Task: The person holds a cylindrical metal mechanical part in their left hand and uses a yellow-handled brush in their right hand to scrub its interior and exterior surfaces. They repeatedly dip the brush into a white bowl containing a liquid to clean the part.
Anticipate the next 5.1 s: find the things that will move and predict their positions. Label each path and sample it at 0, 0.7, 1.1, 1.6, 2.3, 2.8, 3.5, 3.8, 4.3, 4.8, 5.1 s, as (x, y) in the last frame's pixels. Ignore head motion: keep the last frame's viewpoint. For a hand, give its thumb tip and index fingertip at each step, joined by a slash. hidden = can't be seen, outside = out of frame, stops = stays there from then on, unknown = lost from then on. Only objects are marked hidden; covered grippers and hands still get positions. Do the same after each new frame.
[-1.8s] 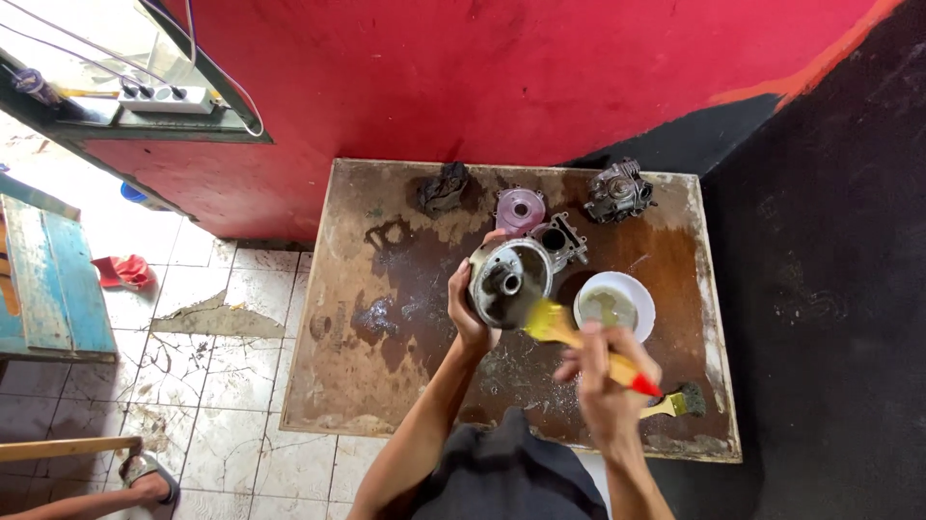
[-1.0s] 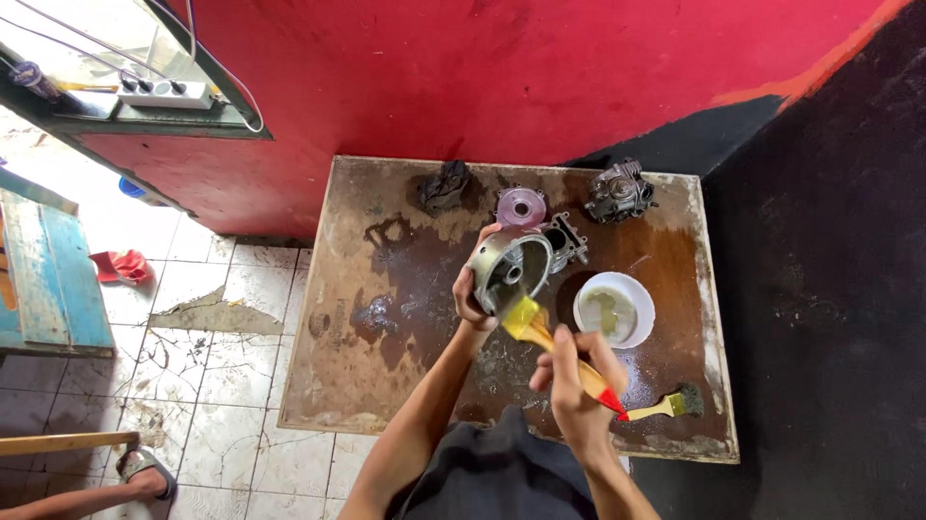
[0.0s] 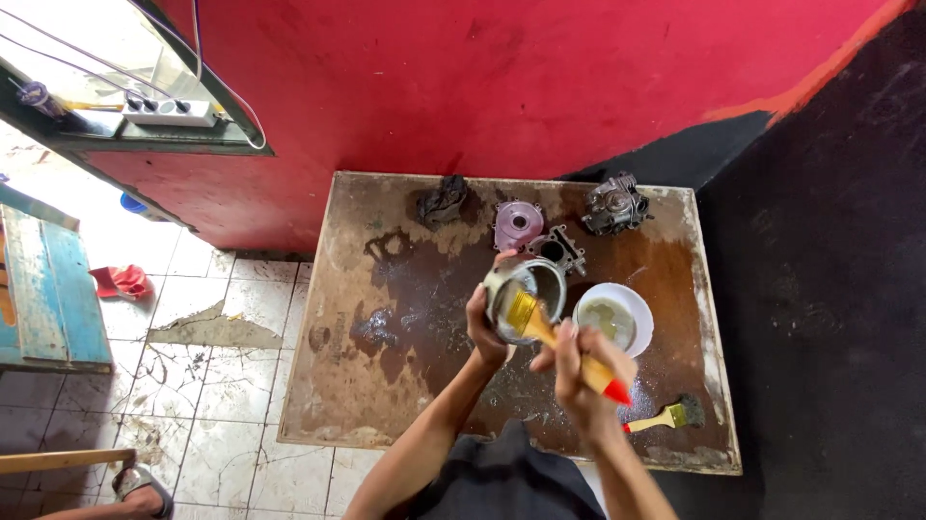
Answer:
large yellow-handled brush with red tip: (561, 345) (567, 360) (553, 363) (619, 340) (582, 348) (609, 339) (603, 340) (598, 347) (548, 368) (561, 368) (566, 362)
left hand: (480, 298)/(512, 274) (467, 279)/(503, 255) (479, 279)/(520, 252) (478, 276)/(520, 254) (486, 278)/(526, 258) (479, 285)/(525, 267) (474, 282)/(513, 262) (474, 282)/(517, 264) (476, 279)/(518, 269) (484, 287)/(524, 273) (475, 279)/(518, 267)
right hand: (572, 327)/(562, 349) (560, 336)/(558, 357) (550, 346)/(550, 370) (636, 322)/(619, 345) (589, 332)/(574, 351) (629, 328)/(613, 342) (618, 324)/(602, 338) (611, 328)/(599, 341) (548, 360)/(547, 372) (565, 362)/(563, 380) (566, 352)/(569, 372)

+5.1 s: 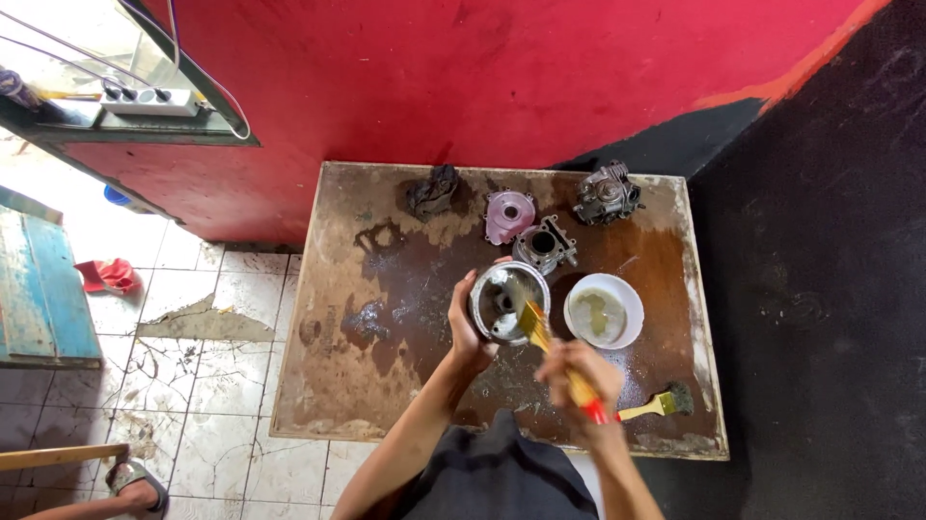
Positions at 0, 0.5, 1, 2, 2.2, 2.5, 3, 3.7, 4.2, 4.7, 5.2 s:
large yellow-handled brush with red tip: (557, 357) (574, 345) (540, 366) (552, 357) (568, 351) (574, 355) (564, 353) (530, 366) (583, 339) (539, 376) (595, 344)
right hand: (557, 347)/(561, 366) (581, 339)/(573, 357) (541, 356)/(545, 376) (561, 345)/(555, 360) (577, 338)/(571, 360) (573, 335)/(557, 350) (582, 344)/(572, 362) (543, 353)/(540, 370) (590, 328)/(576, 350) (548, 363)/(546, 383) (602, 337)/(589, 361)

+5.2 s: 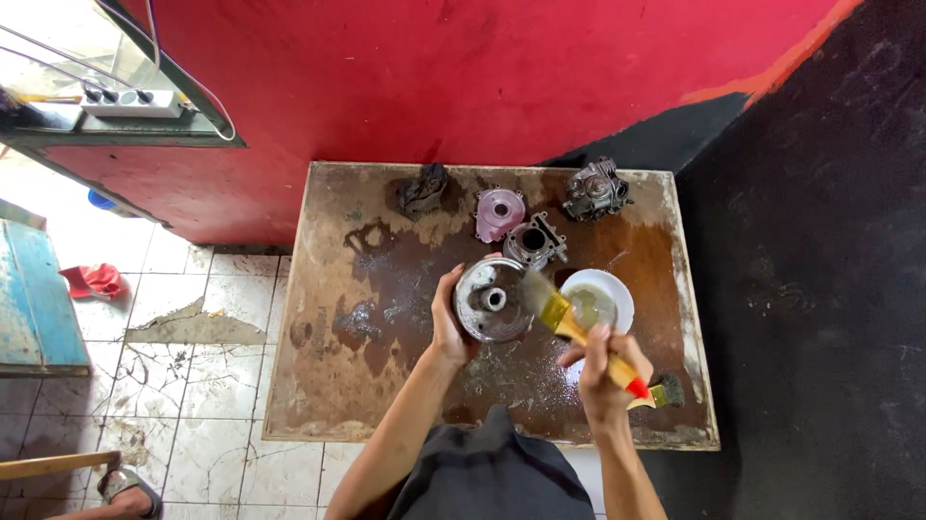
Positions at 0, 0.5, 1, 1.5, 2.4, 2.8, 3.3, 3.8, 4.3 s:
large yellow-handled brush with red tip: (586, 339) (535, 366) (595, 347) (551, 365) (596, 327) (561, 351) (592, 353) (551, 355) (586, 335)
left hand: (455, 267)/(499, 257) (471, 266)/(515, 260) (464, 270)/(509, 262) (466, 266)/(511, 256) (460, 256)/(515, 244) (463, 264)/(512, 252) (465, 267)/(513, 254) (460, 266)/(509, 253) (453, 268)/(500, 249)
right hand: (594, 332)/(581, 356) (549, 349)/(544, 366) (598, 335)/(583, 357) (567, 351)/(557, 367) (612, 322)/(597, 340) (584, 342)/(573, 351) (609, 327)/(598, 345) (566, 339)/(561, 356) (595, 316)/(584, 336)

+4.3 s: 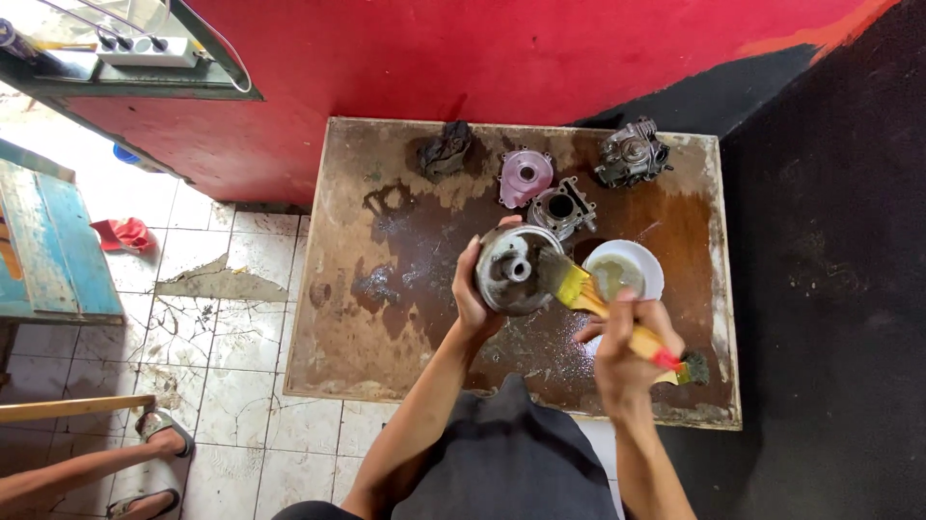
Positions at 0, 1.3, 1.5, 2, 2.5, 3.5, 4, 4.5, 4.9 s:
cylindrical metal flywheel: (519, 269) (520, 254) (519, 257) (526, 261) (541, 275) (528, 267) (547, 280) (551, 279) (548, 271)
large yellow-handled brush with red tip: (611, 313) (570, 333) (617, 309) (602, 335) (560, 347) (586, 339) (602, 344) (586, 342) (593, 333)
left hand: (473, 238)/(522, 219) (466, 243)/(508, 217) (462, 247)/(506, 212) (473, 245)/(519, 222) (489, 251)/(539, 225) (472, 245)/(522, 213) (496, 271)/(526, 254) (498, 252)/(550, 227) (498, 242)/(545, 220)
right hand: (622, 294)/(609, 314) (585, 318)/(578, 338) (634, 300)/(623, 322) (596, 316)/(587, 337) (571, 322)/(570, 348) (588, 320)/(589, 342) (618, 323)/(608, 341) (603, 323)/(587, 343) (604, 325)/(592, 342)

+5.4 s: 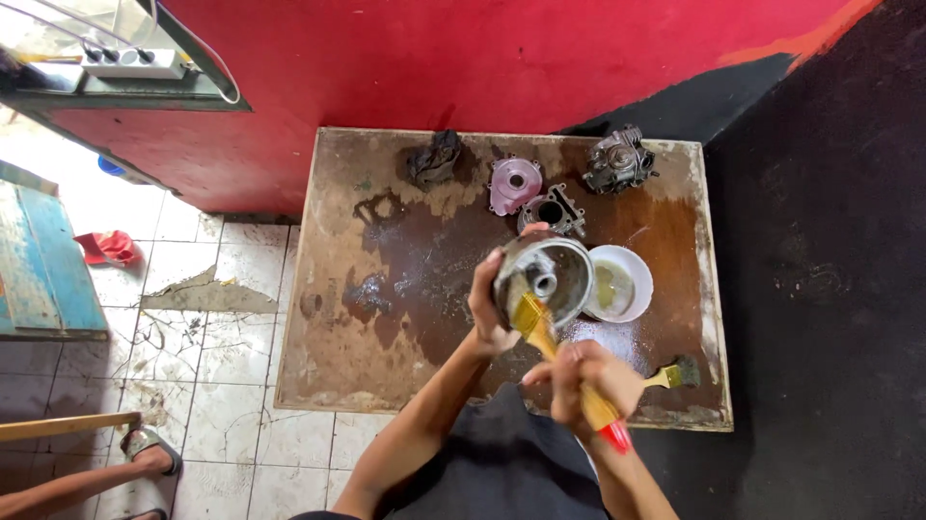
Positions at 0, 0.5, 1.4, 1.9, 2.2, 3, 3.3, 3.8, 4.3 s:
cylindrical metal flywheel: (543, 282) (524, 282) (517, 270) (533, 277) (536, 268) (503, 264) (505, 269) (514, 270) (516, 268)
large yellow-handled brush with red tip: (566, 367) (607, 355) (587, 348) (578, 337) (583, 336) (603, 351) (638, 307) (610, 297) (593, 384)
left hand: (541, 300)/(504, 254) (470, 254)/(522, 229) (467, 238)/(521, 222) (490, 233)/(539, 220) (488, 224)/(568, 239) (483, 222)/(517, 248) (491, 225)/(522, 257) (491, 225)/(532, 258) (489, 226)/(534, 252)
right hand: (578, 342)/(579, 367) (622, 330)/(605, 359) (594, 341)/(583, 360) (598, 323)/(590, 344) (603, 325)/(597, 352) (615, 338)/(604, 349) (658, 306)/(656, 333) (606, 313)/(616, 333) (575, 386)/(602, 388)

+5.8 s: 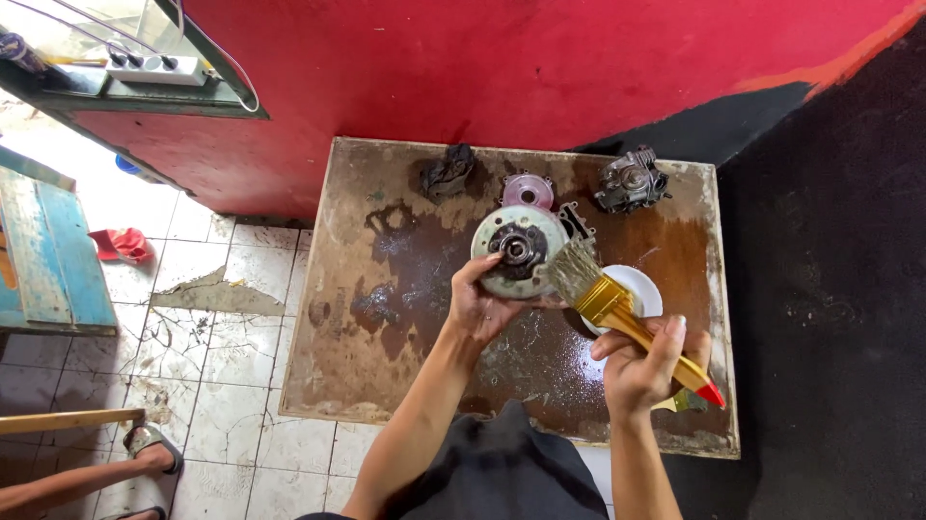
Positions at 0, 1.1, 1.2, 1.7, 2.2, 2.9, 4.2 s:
cylindrical metal flywheel: (518, 251) (513, 275) (510, 279) (521, 301) (521, 297) (524, 295) (524, 284)
large yellow-handled brush with red tip: (637, 328) (644, 324) (679, 312) (634, 328) (625, 324) (561, 372) (584, 354)
left hand: (497, 255)/(523, 237) (474, 250)/(508, 222) (473, 251)/(507, 228) (486, 266)/(529, 243) (486, 266)/(525, 240) (481, 262)/(522, 238) (474, 252)/(521, 228)
right hand: (675, 324)/(662, 331) (676, 309)/(656, 327) (703, 304)/(687, 316) (646, 315)/(632, 333) (663, 313)/(640, 321) (561, 360)/(557, 370) (605, 347)/(591, 360)

